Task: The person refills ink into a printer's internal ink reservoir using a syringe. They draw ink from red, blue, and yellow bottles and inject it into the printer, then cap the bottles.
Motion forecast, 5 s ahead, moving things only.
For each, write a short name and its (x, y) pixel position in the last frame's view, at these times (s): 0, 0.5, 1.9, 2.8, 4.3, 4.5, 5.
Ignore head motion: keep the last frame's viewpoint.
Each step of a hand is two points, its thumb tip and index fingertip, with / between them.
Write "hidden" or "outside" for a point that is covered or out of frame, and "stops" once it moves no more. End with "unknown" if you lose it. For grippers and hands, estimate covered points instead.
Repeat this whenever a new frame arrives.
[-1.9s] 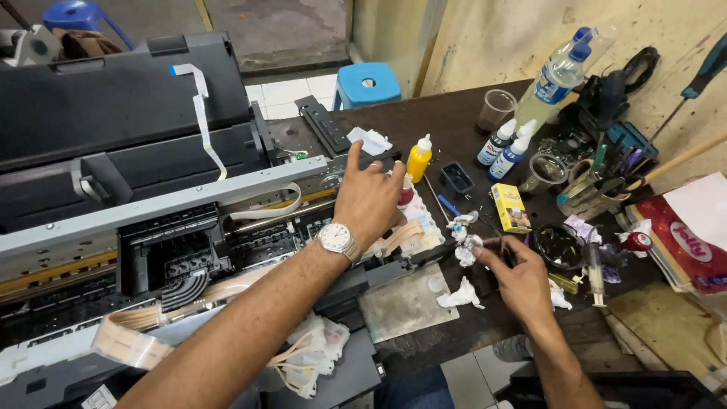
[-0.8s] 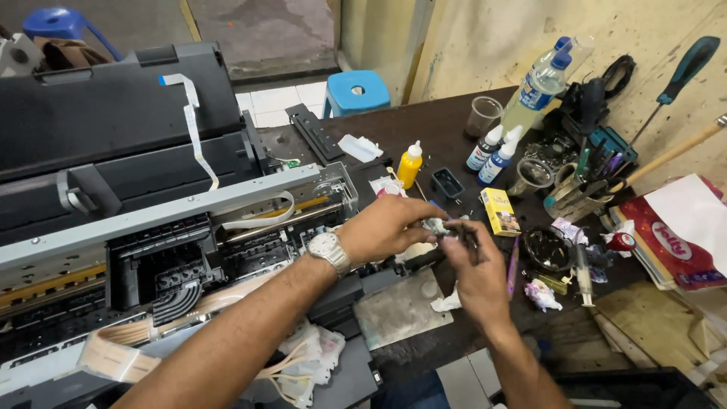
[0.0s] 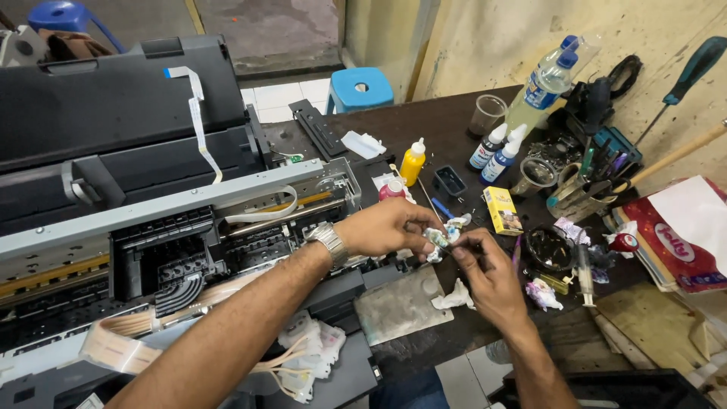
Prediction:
metal tweezers: (463, 247) (460, 241) (469, 223) (456, 187) (442, 170) stops
crumpled blue-stained tissue: (444, 236) (445, 234) (465, 226) stops
left hand: (430, 248)/(441, 235) (429, 248)/(438, 237) (423, 212)/(436, 190) (396, 210)/(392, 180) (403, 202)/(393, 187) stops
right hand: (456, 249)/(453, 245) (458, 251)/(456, 242) (457, 231)/(462, 211) (454, 198)/(458, 177) (430, 170)/(431, 165) (428, 170)/(429, 166) (424, 172)/(426, 167)

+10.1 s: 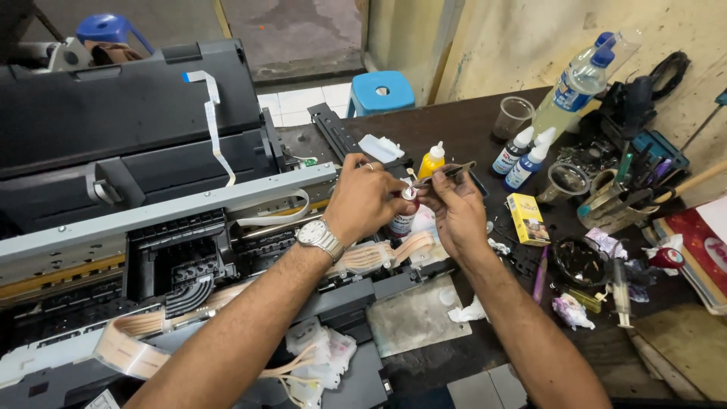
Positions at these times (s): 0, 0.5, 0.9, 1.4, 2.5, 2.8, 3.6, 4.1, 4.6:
metal tweezers: (445, 175) (441, 174) (442, 175) (441, 188) (443, 203) (441, 204) (444, 201) (442, 202) (434, 204)
right hand: (438, 173)/(439, 169) (433, 173)/(432, 171) (434, 174)/(434, 173) (440, 189)/(443, 183) (444, 208)/(436, 202) (441, 207)/(434, 203) (445, 205)/(437, 200) (441, 206)/(435, 203) (436, 206)/(430, 203)

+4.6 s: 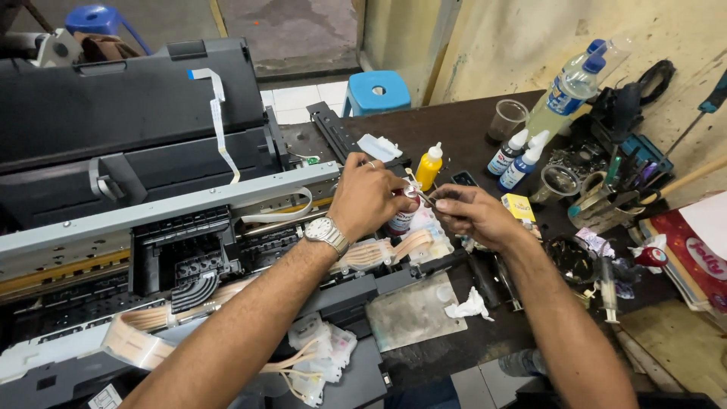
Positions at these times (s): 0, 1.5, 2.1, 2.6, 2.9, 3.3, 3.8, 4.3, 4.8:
metal tweezers: (435, 202) (434, 191) (434, 200) (436, 202) (473, 200) (471, 248) hidden hidden hidden
left hand: (416, 207)/(407, 191) (414, 208)/(409, 191) (415, 209)/(406, 191) (415, 209)/(404, 191) (415, 209)/(405, 192) (416, 210)/(405, 191) (414, 211)/(404, 193) (412, 209)/(407, 166) (414, 209)/(408, 166)
right hand: (437, 204)/(431, 202) (432, 192)/(425, 184) (432, 201)/(428, 192) (435, 205)/(429, 196) (481, 212)/(481, 200) (468, 258)/(472, 248) (451, 208)/(451, 194) (416, 186)/(414, 181) (408, 182)/(415, 183)

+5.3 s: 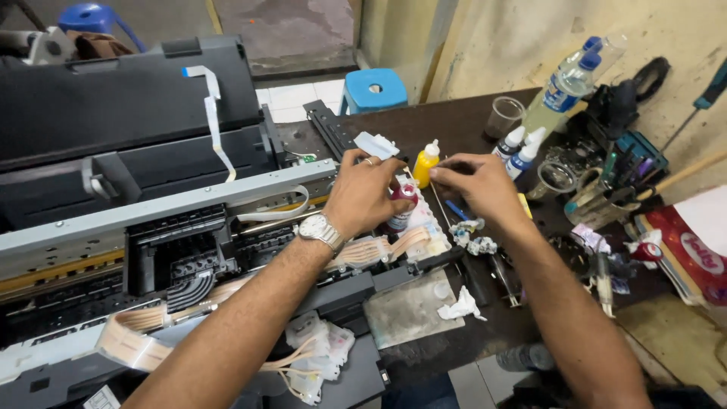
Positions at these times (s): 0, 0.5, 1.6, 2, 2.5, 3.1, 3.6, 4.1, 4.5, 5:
white nozzle cap: (442, 291) (442, 291) (442, 291) (442, 291) (442, 291) (442, 291) (442, 291) (441, 289) (463, 215) (410, 186)
small foil bottle seal: (433, 172) (512, 231) (550, 237) hidden hidden hidden hidden hidden hidden hidden
left hand: (411, 205)/(404, 167) (409, 206)/(405, 170) (419, 206)/(407, 170) (418, 206)/(407, 169) (415, 206)/(407, 166) (413, 207)/(406, 168) (403, 210)/(405, 171) (404, 211)/(406, 172) (406, 215)/(402, 178) (407, 216)/(391, 194)
right hand: (430, 177)/(433, 171) (509, 235)/(519, 229) (551, 237)/(556, 235) (574, 252)/(590, 239) (497, 278)/(505, 286) (464, 290)/(469, 288) (491, 266)/(491, 251) (438, 303)/(441, 282) (463, 234)/(461, 205) (415, 196)/(407, 178)

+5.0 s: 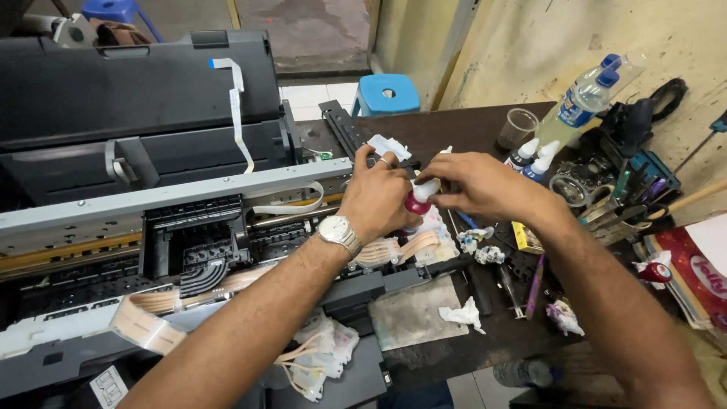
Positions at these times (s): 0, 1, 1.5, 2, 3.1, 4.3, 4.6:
red ink bottle: (415, 207) (414, 206) (417, 200) (416, 198) (415, 194) (421, 193) (421, 193)
white nozzle cap: (426, 190) (422, 184) (429, 182) (430, 184) (432, 182) (429, 168) (429, 166)
left hand: (419, 219)/(405, 197) (418, 214)/(403, 197) (422, 210)/(408, 195) (421, 211)/(411, 190) (425, 211)/(410, 182) (425, 199)/(414, 188) (427, 194)/(416, 185)
right hand: (430, 200)/(423, 182) (425, 196)/(426, 181) (429, 199)/(437, 174) (436, 196)/(432, 179) (427, 196)/(440, 172) (429, 183)/(434, 169) (426, 181)/(436, 168)

